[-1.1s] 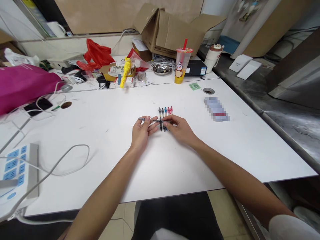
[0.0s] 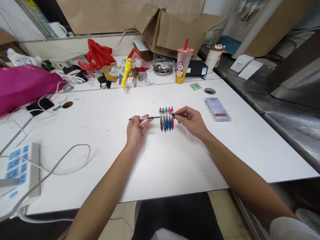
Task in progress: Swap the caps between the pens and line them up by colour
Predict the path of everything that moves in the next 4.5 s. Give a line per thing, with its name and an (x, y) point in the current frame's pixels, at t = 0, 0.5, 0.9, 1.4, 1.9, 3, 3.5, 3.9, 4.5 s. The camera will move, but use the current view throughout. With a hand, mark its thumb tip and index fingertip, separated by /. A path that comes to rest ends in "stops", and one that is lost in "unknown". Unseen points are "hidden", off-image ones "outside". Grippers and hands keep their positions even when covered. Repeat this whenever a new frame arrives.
black pen barrel: (138, 119) (142, 119) (134, 118) (138, 117) (143, 119) (149, 121) (147, 120) stops
black pen grip cap: (177, 115) (177, 120) (183, 118) (184, 119) hidden (163, 125) (167, 122) (165, 123) (164, 124)
black ink refill: (154, 117) (159, 119) (163, 116) (164, 117) (157, 120) hidden hidden hidden hidden
left hand: (137, 115)/(139, 118) (144, 113)/(144, 118) (134, 113)/(136, 115) (137, 113)/(139, 116) (146, 115)/(146, 119) (153, 117)/(153, 119) (150, 116)/(149, 119) stops
right hand: (175, 116)/(176, 115) (166, 120)/(169, 125) (171, 117)/(172, 121) (172, 117)/(173, 121) (170, 118)/(167, 122) (167, 123)/(165, 125) (166, 124)/(167, 124) (166, 123)/(167, 126) (165, 124)/(167, 131)

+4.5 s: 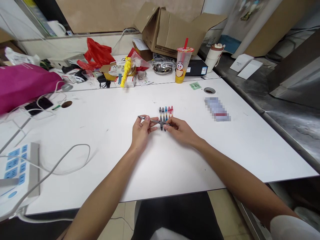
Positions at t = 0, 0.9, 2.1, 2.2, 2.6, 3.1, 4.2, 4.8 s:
black pen barrel: (146, 119) (147, 120) (156, 113) stops
black pen grip cap: (164, 123) (157, 134) (157, 124) stops
red pen barrel: (172, 111) (172, 111) (172, 112) (173, 112) (154, 107) (148, 118) (148, 120) (139, 119)
red pen grip cap: (172, 124) (172, 124) (173, 120) (174, 120) (167, 118) (163, 123) (164, 120) (176, 114)
left hand: (151, 115)/(149, 119) (151, 116)/(145, 111) (158, 112)/(156, 107) unknown
right hand: (164, 124)/(167, 131) (172, 117)/(172, 124) (174, 123)/(177, 128) (174, 123)/(178, 127) (169, 118)/(169, 123) (165, 125)/(168, 131) (167, 123)/(165, 123) (174, 113)/(174, 113)

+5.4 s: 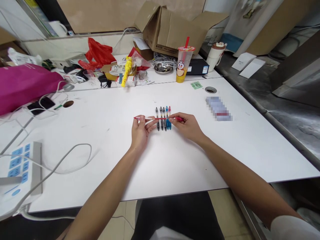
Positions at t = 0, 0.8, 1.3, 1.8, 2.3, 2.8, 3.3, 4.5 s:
red pen barrel: (142, 119) (138, 117) (145, 120) (143, 118) (146, 119) (148, 119) (149, 120) (157, 114)
red pen grip cap: (179, 119) (185, 115) (178, 121) (179, 121) (177, 123) (166, 122) (166, 123) (164, 124)
left hand: (145, 114)/(145, 118) (137, 115)/(139, 117) (146, 116)/(147, 118) (144, 115)/(145, 117) (149, 115)/(149, 118) (152, 116)/(150, 118) (153, 116)/(152, 118) (154, 117)/(147, 108)
right hand: (169, 120)/(169, 120) (175, 113)/(176, 118) (168, 120)/(167, 121) (169, 123)/(166, 119) (169, 124)/(163, 120) (167, 123)/(168, 122) (168, 122)/(170, 129) (166, 128)/(175, 135)

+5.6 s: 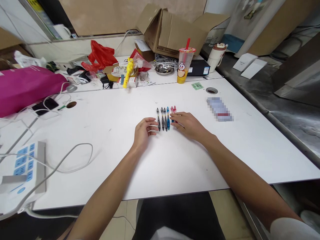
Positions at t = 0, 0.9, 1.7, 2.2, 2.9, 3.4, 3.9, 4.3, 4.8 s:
red pen barrel: (172, 110) (151, 120) (150, 121) (146, 122) (141, 119) (142, 118) (138, 118) (140, 118) (146, 120)
blue pen grip cap: hidden (168, 125) (170, 123) (173, 117) (180, 112) (183, 118) (186, 117) (187, 117) (179, 121)
red ink refill: hidden hidden hidden (161, 119) (161, 118) (164, 118) (167, 116) (167, 117) (160, 121)
left hand: (151, 124)/(154, 120) (154, 116)/(153, 120) (152, 116)/(152, 120) (145, 115)/(148, 120) (138, 115)/(141, 118) (141, 113)/(143, 117) (136, 114)/(139, 116) (138, 113)/(142, 116) (148, 115)/(150, 118)
right hand: (173, 123)/(168, 120) (169, 121)/(165, 132) (168, 124)/(169, 116) (171, 121)/(170, 118) (181, 113)/(183, 113) (172, 119)/(173, 122) (173, 119)/(174, 119) (174, 119)/(174, 119) (169, 122)/(168, 122)

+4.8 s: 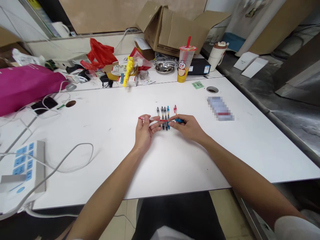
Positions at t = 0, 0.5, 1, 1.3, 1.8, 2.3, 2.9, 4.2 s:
red pen barrel: (146, 119) (145, 119) (152, 120) (152, 120) (151, 120) (147, 118) (174, 107) (174, 109)
blue pen grip cap: (179, 121) (181, 122) (173, 122) (168, 123) (168, 121) (159, 129) (175, 117) (175, 122)
blue pen barrel: (168, 111) (168, 111) (168, 111) (168, 111) (168, 111) (168, 111) (168, 111) (168, 103)
blue pen grip cap: (169, 126) (169, 126) (169, 126) (169, 126) (169, 126) (169, 126) (169, 126) (175, 110)
left hand: (148, 114)/(150, 118) (145, 113)/(147, 117) (155, 117)/(157, 118) (155, 117)/(154, 119) (153, 116)/(151, 119) (147, 114)/(141, 108) (145, 113)/(152, 117) (147, 114)/(152, 117)
right hand: (170, 122)/(168, 122) (171, 124)/(168, 121) (169, 124)/(168, 124) (169, 125)/(169, 123) (169, 125)/(170, 125) (170, 124)/(170, 125) (174, 122)/(182, 130) (178, 114)/(173, 110)

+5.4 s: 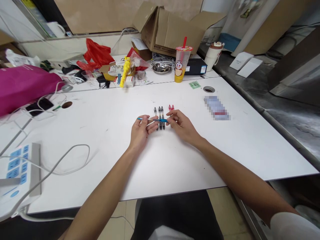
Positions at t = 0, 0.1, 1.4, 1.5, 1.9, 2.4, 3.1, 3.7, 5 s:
blue pen barrel: (145, 120) (145, 120) (136, 117) (137, 117) (139, 116) (134, 116) (138, 118) (144, 120) (146, 119)
blue pen grip cap: (163, 121) (166, 121) (179, 110) (179, 112) (181, 117) (185, 114) (181, 120) (175, 125) (163, 124)
dark blue ink refill: hidden hidden (159, 115) (160, 116) (161, 117) (163, 115) (151, 118) (158, 121) hidden
left hand: (146, 114)/(148, 118) (146, 114)/(148, 118) (133, 112)/(137, 116) (135, 112)/(138, 116) (138, 111)/(140, 115) (131, 111)/(135, 114) (138, 112)/(140, 116) (147, 115)/(148, 117) (152, 117)/(148, 119)
right hand: (167, 121)/(167, 115) (166, 122)/(167, 115) (178, 110)/(179, 111) (173, 114)/(173, 115) (169, 118)/(170, 120) (172, 116)/(172, 117) (170, 117)/(166, 119) (166, 125)/(161, 120) (165, 122)/(168, 133)

